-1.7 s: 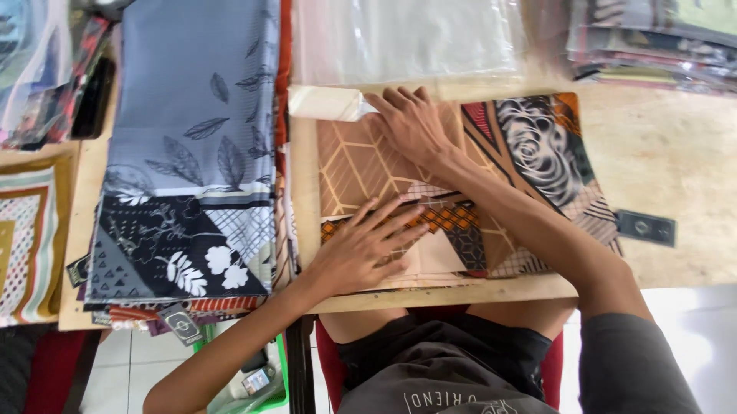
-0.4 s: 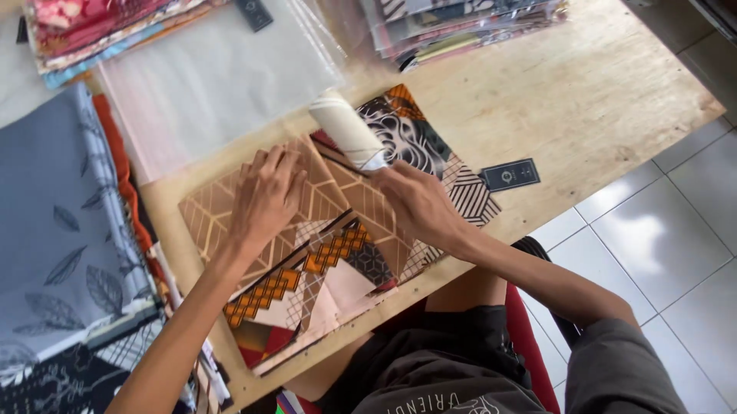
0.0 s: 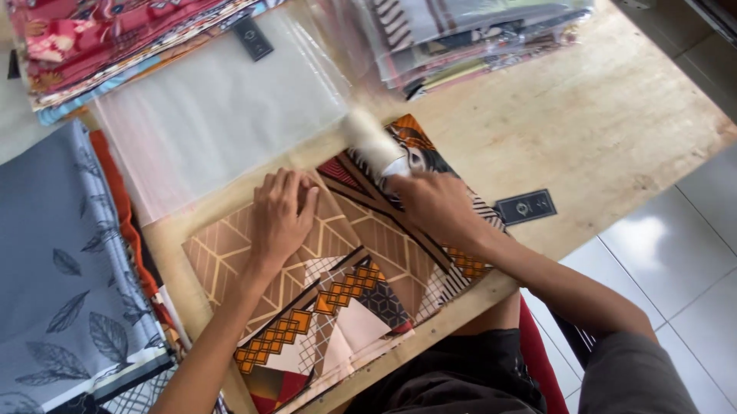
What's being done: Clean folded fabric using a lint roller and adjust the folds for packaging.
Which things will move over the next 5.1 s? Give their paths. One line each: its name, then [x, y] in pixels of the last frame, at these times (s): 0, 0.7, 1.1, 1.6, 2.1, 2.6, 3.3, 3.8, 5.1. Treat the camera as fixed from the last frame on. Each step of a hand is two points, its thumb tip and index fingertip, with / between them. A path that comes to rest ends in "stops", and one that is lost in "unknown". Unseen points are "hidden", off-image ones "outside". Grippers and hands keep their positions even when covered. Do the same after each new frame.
white lint roller: [378, 146] [393, 145] [382, 206] [460, 216] [535, 225] [344, 174] [360, 173] [401, 153] [436, 280]
left hand: [314, 192]/[304, 189] [314, 190]/[314, 168] [323, 195]/[327, 169] [337, 206]/[336, 170] [343, 211]/[338, 169] [334, 205]/[321, 173] [332, 203]/[321, 167] [333, 205]/[323, 166] [334, 201]/[322, 161]
right hand: [399, 192]/[392, 193] [415, 192]/[400, 195] [416, 253]/[394, 254] [481, 285]/[463, 281] [539, 286]/[523, 276] [384, 217]/[370, 220] [393, 216]/[381, 221] [426, 206]/[416, 215] [471, 335]/[454, 332]

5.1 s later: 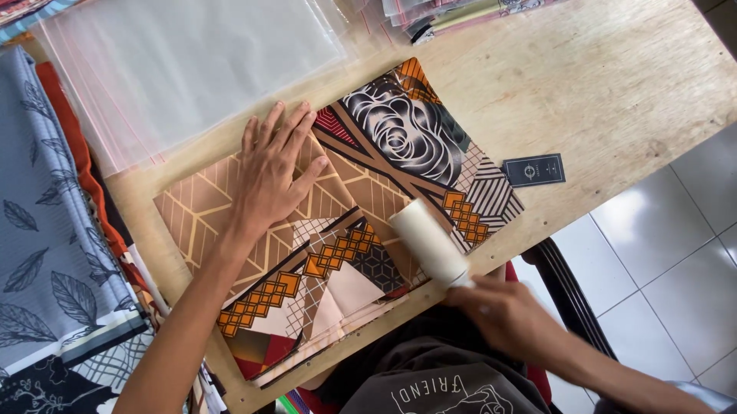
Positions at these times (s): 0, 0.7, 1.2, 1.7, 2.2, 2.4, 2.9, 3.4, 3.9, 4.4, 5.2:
white lint roller: [433, 247] [343, 148] [353, 126] [355, 103] [366, 92] [364, 110] [366, 119] [385, 104] [474, 124] [521, 175] [434, 249]
left hand: [326, 159]/[313, 112] [325, 165]/[305, 113] [328, 162]/[305, 111] [328, 162]/[303, 110] [328, 162]/[299, 109] [328, 162]/[299, 108] [327, 162]/[299, 109] [325, 162]/[301, 111] [319, 155]/[300, 109] [320, 154]/[298, 105] [321, 152]/[299, 101]
right hand: [467, 304]/[450, 301] [384, 195]/[373, 199] [394, 167]/[381, 176] [390, 154]/[385, 162] [397, 149]/[388, 157] [396, 158]/[387, 166] [396, 166]/[389, 173] [408, 169]/[394, 178] [478, 188]/[463, 192] [514, 241]/[502, 232] [468, 300]/[453, 303]

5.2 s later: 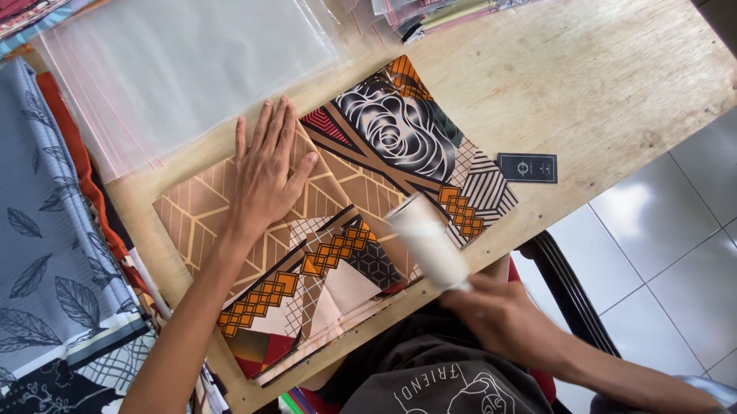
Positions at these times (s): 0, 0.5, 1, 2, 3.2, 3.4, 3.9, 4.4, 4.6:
white lint roller: [431, 246] [478, 166] [403, 70] [344, 127] [328, 134] [358, 112] [334, 141] [353, 109] [354, 121]
right hand: [465, 296]/[451, 299] [486, 226]/[472, 224] [416, 129]/[406, 133] [380, 174]/[365, 176] [366, 180]/[370, 159] [388, 156]/[394, 140] [371, 179]/[379, 164] [389, 157]/[395, 152] [383, 163]/[392, 153]

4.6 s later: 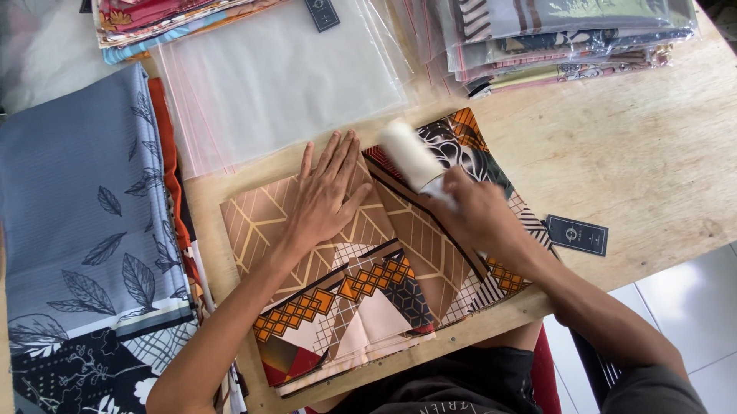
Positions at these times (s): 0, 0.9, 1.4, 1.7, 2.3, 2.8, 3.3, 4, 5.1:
white lint roller: [415, 160] [469, 121] [474, 124] [389, 179] [389, 177] [430, 138] [475, 124] [458, 242] [589, 235]
right hand: [435, 203]/[445, 195] [467, 180]/[478, 171] [470, 175]/[485, 172] [419, 221]/[428, 218] [421, 218]/[429, 214] [445, 195]/[454, 189] [478, 183]/[489, 180] [484, 309]/[487, 302] [590, 292]/[613, 295]

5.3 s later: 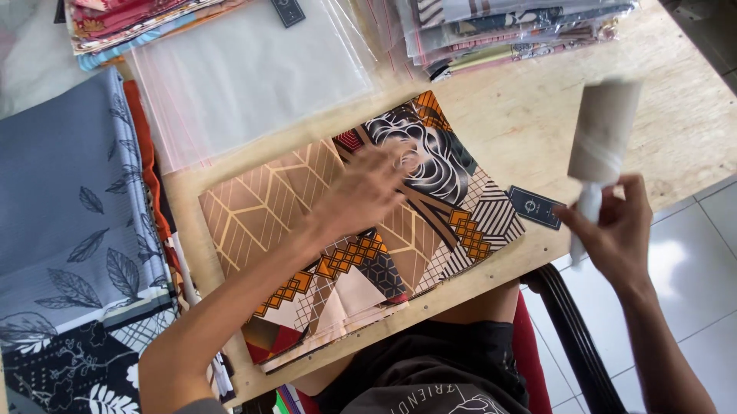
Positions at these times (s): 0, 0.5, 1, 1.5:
white lint roller: [601, 139] [376, 105] [379, 87] [307, 61]
brown and orange patterned fabric: [357, 228] [359, 226] [359, 227] [335, 234]
left hand: [396, 191]/[423, 157] [489, 253]/[520, 228] [495, 253]/[504, 233] [429, 263]/[438, 265]
right hand: [556, 208]/[602, 193] [409, 108]/[414, 105] [405, 106]/[419, 105] [346, 98]/[373, 97]

